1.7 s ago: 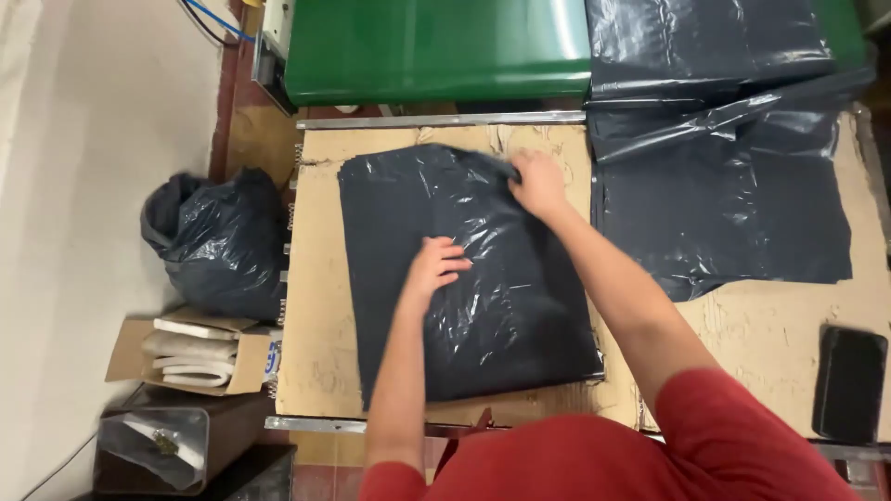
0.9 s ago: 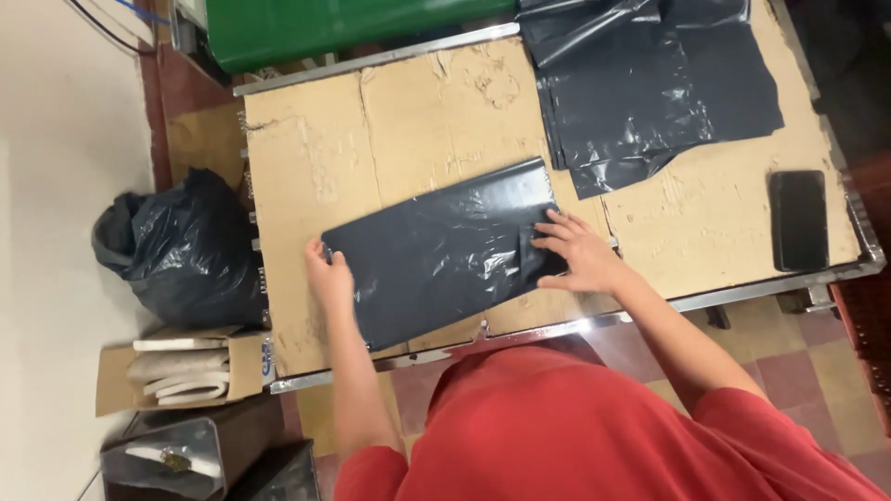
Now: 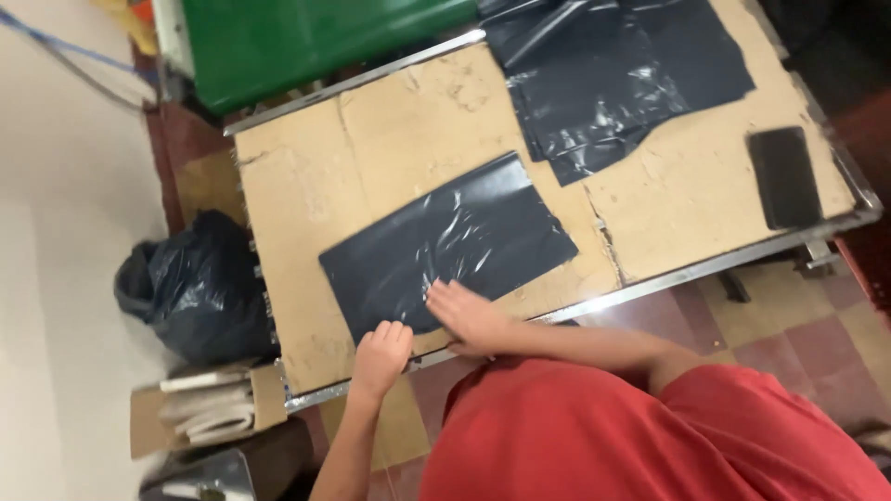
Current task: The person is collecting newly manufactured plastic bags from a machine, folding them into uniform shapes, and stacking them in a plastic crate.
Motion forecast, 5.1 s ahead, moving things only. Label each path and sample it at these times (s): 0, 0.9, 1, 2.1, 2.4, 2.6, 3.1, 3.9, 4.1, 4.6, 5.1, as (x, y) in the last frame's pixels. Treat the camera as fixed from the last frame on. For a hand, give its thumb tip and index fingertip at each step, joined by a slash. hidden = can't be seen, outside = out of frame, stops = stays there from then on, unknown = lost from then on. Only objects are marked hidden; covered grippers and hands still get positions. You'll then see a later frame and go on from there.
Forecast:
black plastic bag bundle: (445, 248) (396, 280) stops
black plastic bag bundle: (613, 67) (613, 67) (599, 12) (639, 1) (651, 121) (725, 216) (581, 133) (573, 133) (570, 136) (592, 182) (602, 178)
left hand: (413, 338)/(402, 342) (348, 291)/(317, 288) (405, 228)/(378, 219) (547, 142)/(567, 119) (599, 280)/(615, 275) (682, 387)/(684, 391) (434, 57)/(465, 58) (594, 127)/(572, 88) (585, 127)/(573, 103) (479, 186)/(478, 178) (522, 249)/(514, 215)
right hand: (449, 350)/(425, 303) (635, 146)/(638, 148) (676, 109)/(692, 94) (771, 31)/(817, 10) (851, 206)/(827, 173) outside (688, 17)/(689, 27) (625, 61)/(643, 48) (620, 35)/(623, 20) (701, 147)/(701, 130) (717, 187)/(694, 166)

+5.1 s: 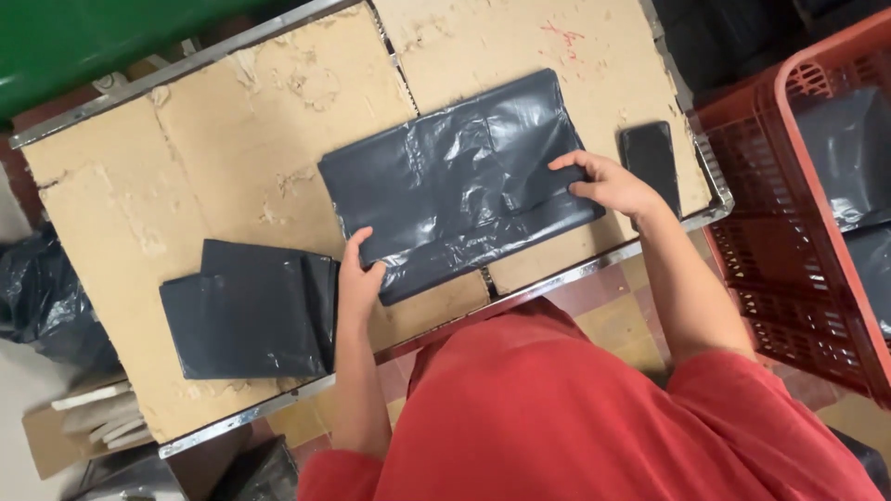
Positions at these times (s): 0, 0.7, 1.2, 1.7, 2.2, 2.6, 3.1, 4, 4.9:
black plastic bag bundle: (251, 313) (251, 313) (251, 313) (251, 313) (251, 313) (251, 313) (251, 307) (378, 204) (454, 193)
black plastic bag bundle: (459, 184) (458, 178) (481, 189) (538, 197) (529, 194) (493, 167) (518, 146) (518, 146) (436, 181)
left hand: (381, 266)/(371, 227) (416, 305)/(399, 286) (490, 316)/(484, 315) (477, 162)/(474, 175) (465, 173)/(449, 176) (239, 287)/(224, 287) (191, 300)/(179, 290) (321, 228)/(291, 200) (423, 228)/(392, 196)
right hand: (573, 192)/(552, 168) (591, 213)/(588, 219) (495, 287)/(470, 256) (578, 251)/(567, 251) (556, 243)/(560, 243) (522, 226)/(535, 204) (328, 300)/(333, 259) (480, 208)/(480, 205) (436, 259)/(434, 207)

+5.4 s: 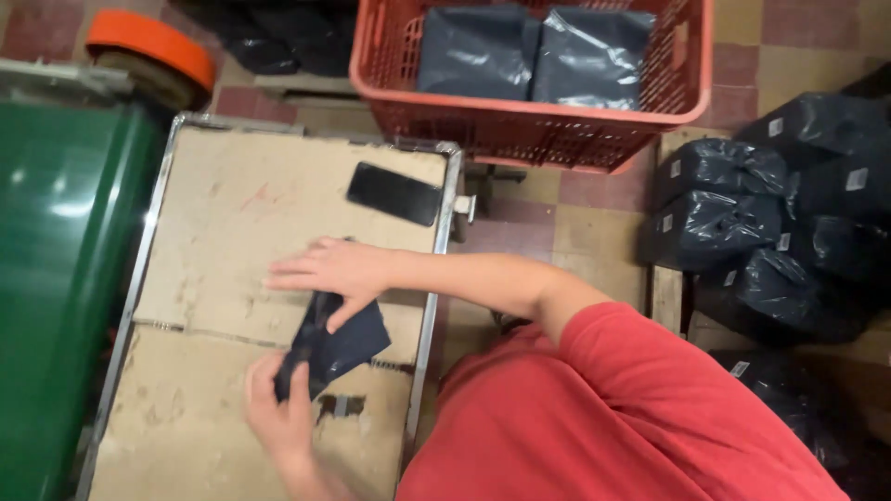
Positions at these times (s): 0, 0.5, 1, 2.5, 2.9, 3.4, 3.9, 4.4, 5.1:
black plastic bag bundle: (337, 331) (573, 14) (604, 52) (571, 49) hidden hidden hidden hidden hidden
black plastic bag bundle: (343, 338) (511, 89) (552, 120) hidden hidden hidden hidden hidden hidden
black plastic bag bundle: hidden hidden hidden hidden hidden (48, 226) (135, 280) (219, 281) (219, 281)
left hand: (299, 364)/(285, 357) (495, 70)/(464, 47) (534, 112)/(526, 104) (281, 254)/(287, 250) (116, 477)/(134, 459) outside/(78, 482) outside outside outside
right hand: (326, 337)/(267, 284) (593, 25)/(602, 28) (613, 60)/(621, 50) (354, 154)/(336, 145) (191, 263)/(186, 264) (115, 228)/(153, 242) (315, 335)/(331, 358) outside (280, 418)/(283, 381)

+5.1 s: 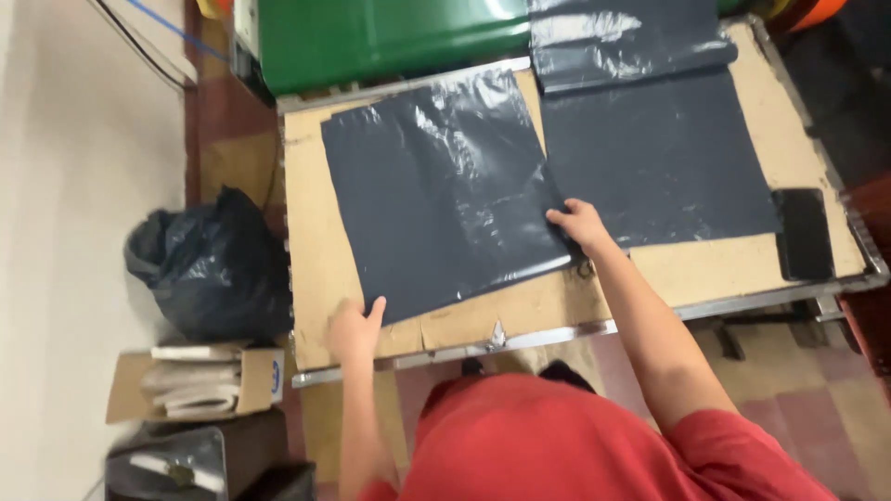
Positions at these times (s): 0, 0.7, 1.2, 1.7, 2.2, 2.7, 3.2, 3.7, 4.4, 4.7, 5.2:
black plastic bag bundle: (445, 195) (454, 202) (454, 203) (458, 237) (457, 248) (467, 254) (483, 254) (421, 267) (439, 257) stops
black plastic bag bundle: (647, 118) (647, 118) (647, 118) (647, 118) (647, 118) (647, 118) (647, 118) (647, 118) (638, 112) (646, 85) (679, 131)
left hand: (381, 301)/(363, 315) (422, 274)/(402, 261) (491, 211)/(477, 186) (415, 237)/(379, 227) (372, 258)/(340, 241) (425, 353)/(418, 355) (409, 252)/(409, 246) (379, 254)/(360, 240) (606, 244)/(600, 204) (617, 249)/(599, 196) (608, 272)/(589, 251)
right hand: (544, 213)/(562, 204) (544, 193)/(560, 177) (482, 121)/(499, 81) (536, 207)/(542, 205) (561, 260)/(551, 255) (448, 348)/(434, 314) (522, 286)/(514, 293) (621, 243)/(629, 235) (725, 168)/(756, 163) (752, 114)/(765, 97) (857, 223)/(850, 182)

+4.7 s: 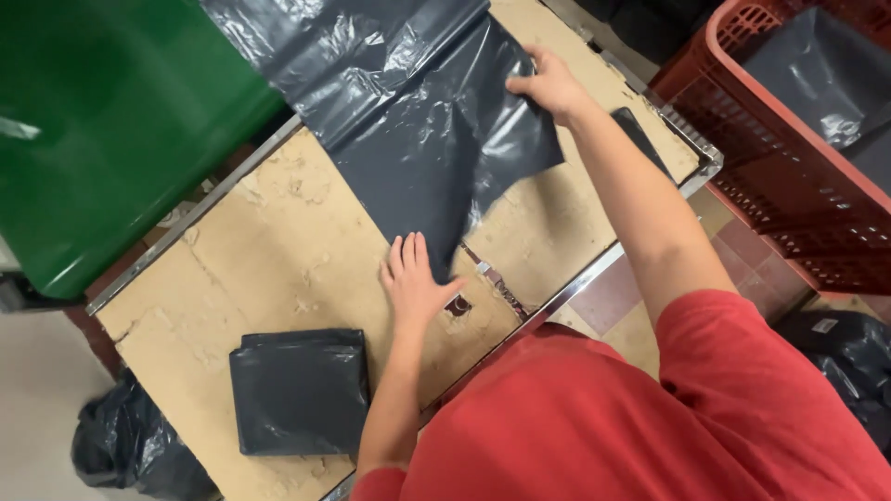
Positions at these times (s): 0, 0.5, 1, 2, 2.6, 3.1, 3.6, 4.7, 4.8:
black plastic bag bundle: (397, 104) (406, 215) (448, 329) (428, 189) (462, 223) (452, 233) (445, 243) (484, 272) (501, 268)
left hand: (462, 278)/(419, 236) (417, 389)/(392, 373) (365, 478)/(362, 458) (359, 203)/(336, 194) (363, 215)/(357, 201) (364, 309)/(344, 294) (387, 343)/(392, 332) (517, 328)/(507, 325) (487, 261)/(488, 276)
right hand: (508, 87)/(513, 58) (625, 193)/(604, 151) (682, 229)/(686, 215) (451, 96)/(467, 72) (512, 144)/(501, 132) (549, 188)/(527, 183) (558, 223)/(548, 218) (508, 348)/(486, 338) (521, 333)/(511, 329)

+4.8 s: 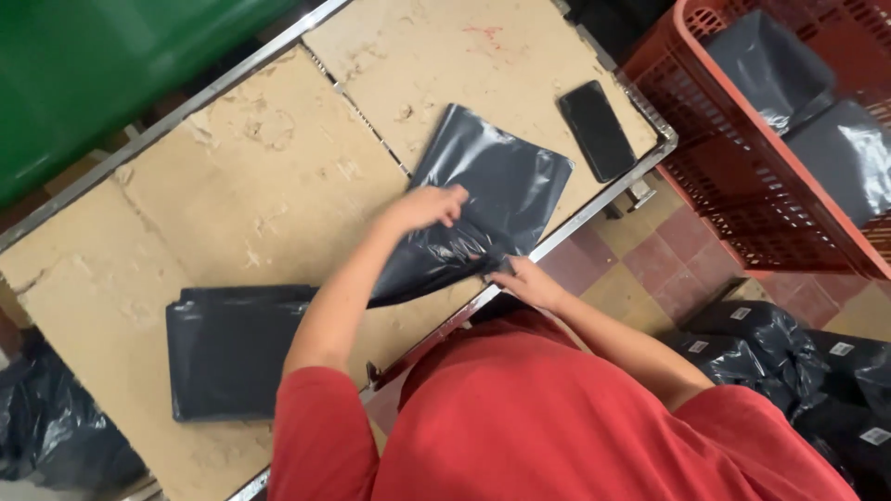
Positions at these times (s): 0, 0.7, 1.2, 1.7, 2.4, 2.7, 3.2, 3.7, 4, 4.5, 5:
black plastic bag bundle: (234, 352) (234, 352) (234, 352) (234, 352) (251, 364) (249, 385) (476, 188) (888, 77) (766, 63) (732, 97) hidden
black plastic bag bundle: (480, 202) (491, 178) (411, 235) (253, 334) (260, 340) (260, 354) (464, 179) outside (765, 59) (731, 92) (761, 75)
left hand: (463, 200)/(461, 220) (433, 159)/(410, 158) (306, 323)/(292, 322) (168, 363)/(160, 372) (199, 358)/(181, 345) (183, 405)/(117, 406) (417, 221)/(394, 198) (614, 189)/(623, 196) (624, 195)/(631, 198) (614, 201)/(619, 203) (592, 196)/(597, 201)
right hand: (492, 276)/(481, 275) (527, 202)/(516, 214) (417, 234)/(419, 211) (284, 344)/(287, 317) (261, 341)/(238, 277) (275, 333)/(278, 322) (523, 168)/(522, 158) outside (807, 65)/(802, 70) (763, 98)/(752, 108) (788, 90)/(872, 49)

